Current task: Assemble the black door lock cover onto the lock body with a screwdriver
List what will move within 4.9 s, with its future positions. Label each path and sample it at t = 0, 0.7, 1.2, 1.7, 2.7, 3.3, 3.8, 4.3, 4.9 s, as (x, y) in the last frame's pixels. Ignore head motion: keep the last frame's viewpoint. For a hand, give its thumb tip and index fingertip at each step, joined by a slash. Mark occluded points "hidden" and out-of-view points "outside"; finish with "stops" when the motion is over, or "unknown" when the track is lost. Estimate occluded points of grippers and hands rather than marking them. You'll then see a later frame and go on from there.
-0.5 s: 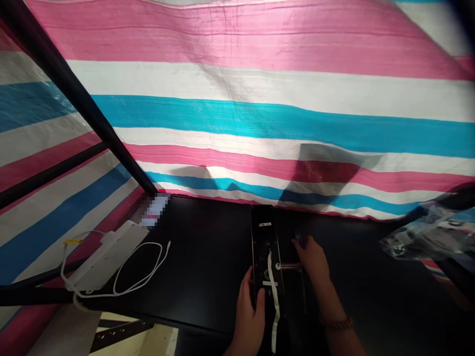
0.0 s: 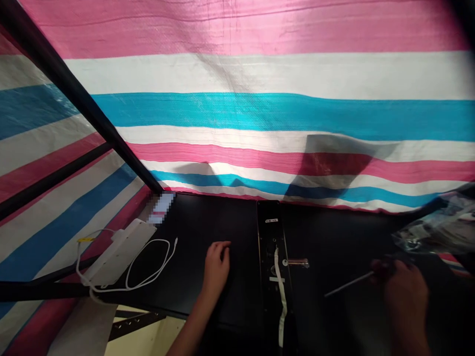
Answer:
screwdriver with red and blue handle: (335, 266) (388, 283) (378, 282) (355, 302) (332, 290) (314, 289) (321, 288) (325, 291) (332, 291)
left hand: (227, 249)/(233, 245) (227, 243)/(231, 241) (229, 245)/(231, 245) (258, 257)/(257, 253) (267, 270)/(264, 268) (269, 272)/(270, 270) (268, 269)/(268, 265) (261, 264)/(265, 262) (269, 265)/(273, 262)

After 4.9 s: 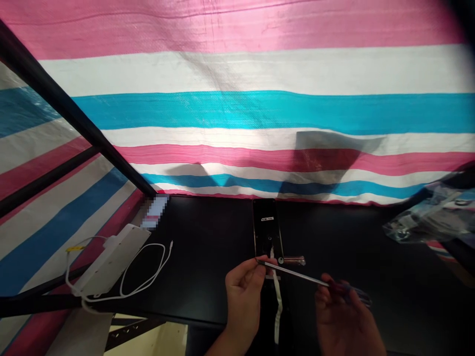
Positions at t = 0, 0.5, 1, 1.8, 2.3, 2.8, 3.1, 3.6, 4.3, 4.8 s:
screwdriver with red and blue handle: (327, 285) (356, 265) (354, 272) (361, 260) (332, 201) (330, 202) (326, 200) (318, 195) (297, 179) (290, 179)
small black screw: (262, 263) (267, 241) (271, 245) (272, 237) hidden hidden hidden hidden hidden hidden
left hand: (262, 264)/(267, 261) (262, 242)/(263, 231) (267, 245)/(269, 244) (262, 251)/(258, 237) (261, 257)/(254, 240) stops
right hand: (347, 289)/(342, 287) (382, 269)/(384, 268) (381, 277)/(382, 276) (378, 261)/(383, 255) (327, 199)/(333, 198) (325, 199)/(330, 198) (319, 197)/(325, 195) (309, 192)/(313, 191) (284, 185)/(285, 180) (278, 186)/(282, 188)

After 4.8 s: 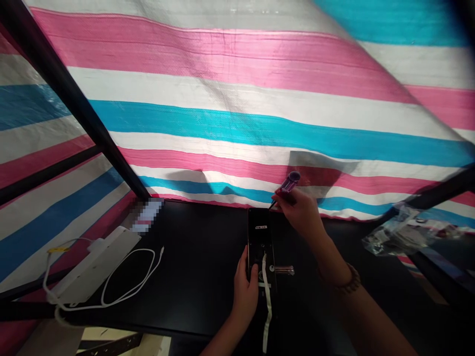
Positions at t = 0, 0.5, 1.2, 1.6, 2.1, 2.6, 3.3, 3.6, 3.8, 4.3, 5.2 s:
screwdriver with red and blue handle: (284, 191) (284, 186) (291, 189) (290, 189) (301, 203) (345, 296) (320, 324) (319, 322) (318, 320) (318, 317) (290, 299)
small black screw: hidden hidden hidden hidden hidden hidden (243, 275) (247, 277) (248, 278) (250, 275) (251, 287)
left hand: (254, 265)/(248, 248) (254, 264)/(248, 248) (254, 264)/(249, 248) (254, 264)/(249, 248) (255, 264)/(250, 248) (215, 254)/(222, 248) (241, 271)/(239, 270) (246, 276)/(241, 273) (247, 276)/(244, 274) (248, 274)/(246, 273) (249, 285)/(247, 286)
right hand: (274, 196)/(277, 198) (272, 194)/(273, 195) (271, 199)/(275, 197) (273, 199)/(275, 198) (282, 204)/(279, 207) (331, 285)/(328, 278) (300, 315)/(290, 306) unknown

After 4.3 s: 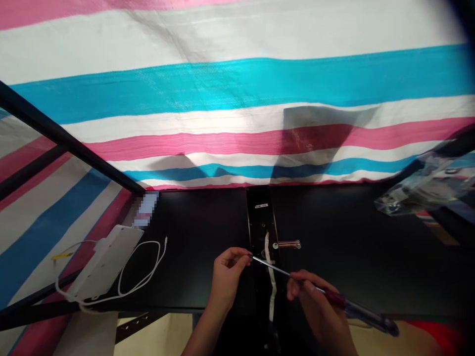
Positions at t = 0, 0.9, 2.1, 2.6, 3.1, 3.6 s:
screwdriver with red and blue handle: (324, 292) (293, 278) (307, 292) (280, 256) (296, 257) (331, 252)
small black screw: (251, 256) (246, 276) hidden hidden hidden hidden
left hand: (248, 256)/(247, 254) (244, 275)/(242, 275) (261, 260)/(255, 244) (256, 253)/(253, 241) (254, 247)/(252, 235) (254, 245)/(253, 237)
right hand: (306, 285)/(296, 276) (296, 275)/(283, 273) (279, 273)/(270, 268) (254, 249)/(254, 251) (260, 250)/(261, 255) (316, 241)/(309, 249)

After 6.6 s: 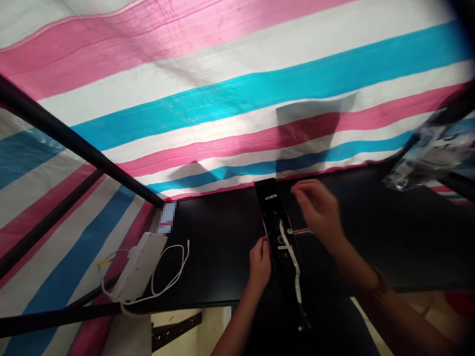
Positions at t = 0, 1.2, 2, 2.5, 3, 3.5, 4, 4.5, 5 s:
left hand: (267, 241)/(274, 240) (263, 208)/(262, 204) (266, 207)/(261, 198) (266, 207)/(261, 198) (267, 209)/(262, 198) (269, 211)/(263, 200) (268, 211)/(266, 204) (268, 211)/(267, 205) (266, 205)/(262, 200)
right hand: (289, 194)/(288, 186) (278, 196)/(274, 197) stops

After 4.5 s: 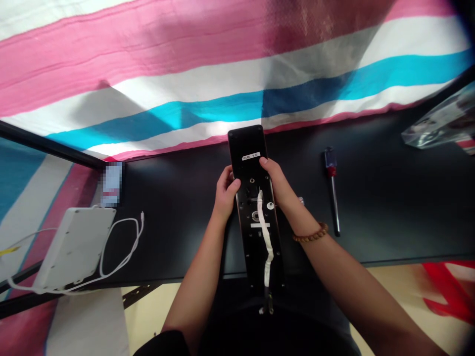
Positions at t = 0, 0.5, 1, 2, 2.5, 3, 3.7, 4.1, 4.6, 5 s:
white-wrapped lock cable: (269, 247) (269, 247) (272, 237) (255, 250) (238, 222) (227, 229) (238, 249) (238, 250) (246, 249) (246, 251)
left hand: (241, 178)/(241, 169) (239, 170)/(236, 162) (254, 210)/(277, 204) (270, 240)/(268, 235) (237, 218)/(244, 216) (231, 228)/(238, 225) (248, 225)/(248, 233) (250, 226)/(251, 237) (255, 231)/(252, 246) (252, 239)/(250, 253)

